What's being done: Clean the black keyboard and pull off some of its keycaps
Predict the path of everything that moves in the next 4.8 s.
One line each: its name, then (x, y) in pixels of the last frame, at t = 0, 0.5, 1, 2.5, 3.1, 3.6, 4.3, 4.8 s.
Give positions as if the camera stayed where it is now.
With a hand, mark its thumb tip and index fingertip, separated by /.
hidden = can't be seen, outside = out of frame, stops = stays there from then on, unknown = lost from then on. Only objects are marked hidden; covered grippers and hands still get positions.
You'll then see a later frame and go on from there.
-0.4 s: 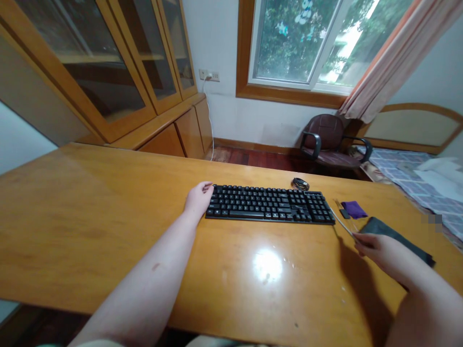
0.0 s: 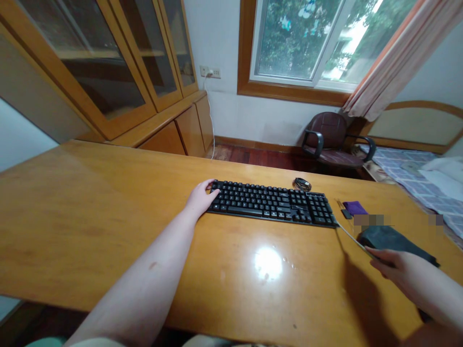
white toothbrush: (354, 240) (297, 224) (281, 221) (269, 183) (260, 184) (289, 187) (316, 194) (314, 195)
right hand: (366, 255)/(359, 252) (317, 230)/(315, 231) (299, 224)/(300, 223) (276, 182)/(273, 181) (271, 182)/(264, 182) (303, 187)/(296, 187) (329, 195)/(319, 195) (340, 198)/(330, 194)

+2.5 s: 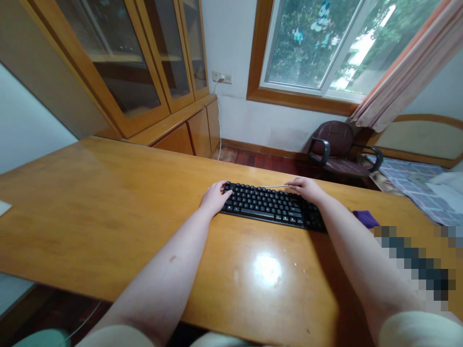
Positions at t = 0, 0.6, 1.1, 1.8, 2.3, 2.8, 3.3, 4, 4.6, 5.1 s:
white toothbrush: (279, 187) (271, 188) (300, 193) (326, 201) (326, 202) (295, 196) (259, 185) (265, 185) (257, 199) (252, 213)
right hand: (287, 187)/(283, 185) (282, 187)/(275, 186) (315, 193)/(307, 193) (341, 202)/(329, 202) (352, 206)/(341, 202) (315, 206)/(308, 200) (272, 191)/(265, 187) (274, 191)/(266, 187) (269, 201)/(265, 200) (266, 210)/(260, 210)

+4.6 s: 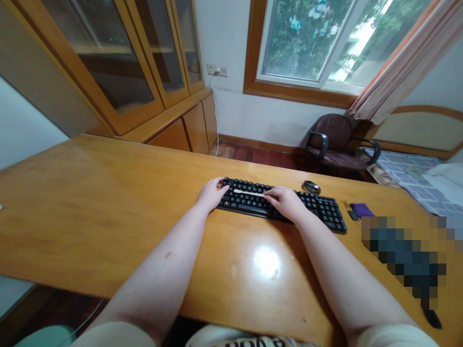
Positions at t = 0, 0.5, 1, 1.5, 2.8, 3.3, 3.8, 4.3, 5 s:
white toothbrush: (254, 194) (250, 208) (245, 210) (253, 208) (282, 232) (289, 241) (302, 252) (316, 253) (362, 250)
right hand: (266, 196)/(262, 195) (263, 205)/(257, 205) (259, 206)/(253, 206) (267, 204)/(261, 204) (282, 239)/(281, 248) (282, 247)/(280, 258) (300, 251)/(298, 264) (313, 251)/(309, 262) (363, 259)/(353, 266)

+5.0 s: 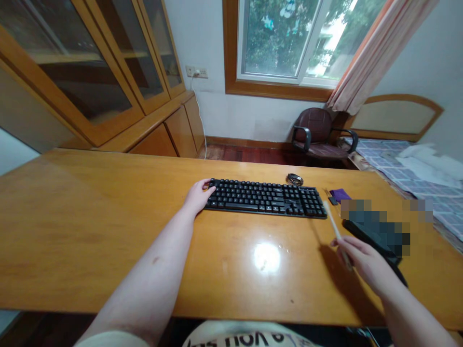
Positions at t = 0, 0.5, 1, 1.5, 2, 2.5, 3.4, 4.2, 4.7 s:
black keyboard: (265, 198) (265, 198) (265, 198) (267, 198) (271, 202) (272, 203) (271, 201) (272, 202) (276, 207)
white toothbrush: (336, 231) (382, 227) (384, 229) stops
black wire keycap puller: (332, 200) (332, 200) (332, 200) (333, 199) (333, 193) stops
left hand: (214, 188)/(211, 180) (214, 188)/(212, 180) (213, 186)/(211, 180) (217, 188)/(212, 176) (222, 195)/(220, 182) (220, 197)/(218, 184) (220, 198)/(219, 185) (220, 195)/(217, 184) (223, 196)/(225, 192)
right hand: (338, 239)/(332, 246) (389, 240)/(384, 240) (341, 198)/(343, 202) (334, 203)/(334, 201) (334, 198)/(334, 192) (336, 196)/(332, 189) (336, 198)/(331, 191) (335, 195)/(329, 191) (333, 195)/(328, 190)

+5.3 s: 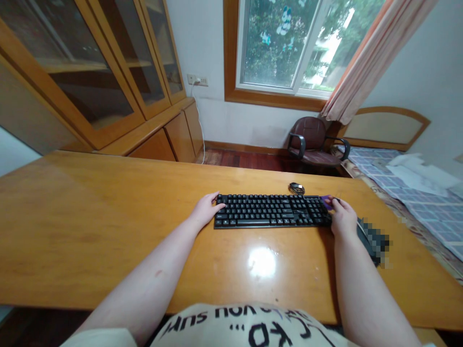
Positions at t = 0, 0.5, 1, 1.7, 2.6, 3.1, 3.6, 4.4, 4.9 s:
black keyboard: (273, 211) (272, 217) (271, 216) (272, 217) (272, 217) (271, 217) (279, 221) (283, 224) (283, 225)
black wire keycap puller: (330, 200) (330, 207) (333, 203) (337, 198) (356, 219) (340, 203) (333, 198) (251, 178) (235, 188)
black pouch with strap: (370, 240) (370, 240) (355, 234) (344, 217) (348, 215) (337, 201) (329, 194) stops
purple cloth: (326, 201) (326, 201) (326, 201) (322, 192) (343, 219) (333, 203) (326, 197) stops
left hand: (224, 205)/(220, 192) (220, 201)/(219, 193) (219, 201)/(220, 193) (220, 201)/(220, 193) (220, 201)/(220, 194) (219, 200)/(220, 194) (225, 205)/(226, 198) (227, 205)/(229, 201) (226, 208)/(228, 197)
right hand: (332, 199)/(329, 197) (327, 205)/(323, 206) (347, 236)/(360, 235) (336, 200)/(339, 199) (349, 220)/(352, 221) (337, 205)/(339, 204) (330, 200)/(332, 200) (248, 184)/(247, 184) (232, 189)/(232, 193)

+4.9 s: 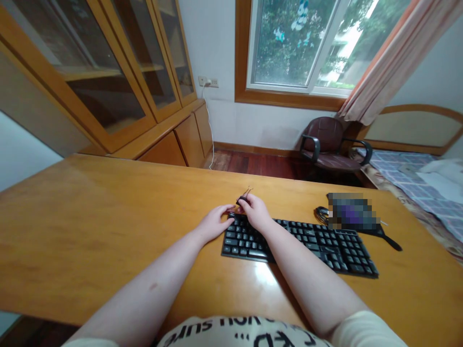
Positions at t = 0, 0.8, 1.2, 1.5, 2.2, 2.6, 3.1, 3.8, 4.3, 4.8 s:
black wire keycap puller: (242, 199) (238, 202) (234, 210) (236, 207) (242, 199) (240, 201) stops
left hand: (233, 220)/(235, 207) (233, 220)/(236, 210) (234, 218)/(237, 212) (234, 217)/(238, 212) (231, 214)/(233, 205) (233, 216)/(234, 209) (231, 214)/(237, 208) (230, 209)/(231, 207) (229, 211)/(230, 209) (233, 216)/(231, 209)
right hand: (240, 200)/(239, 204) (235, 205)/(235, 212) (232, 215)/(230, 215) (233, 212)/(233, 213) (237, 203)/(234, 205) (236, 206)/(233, 209) stops

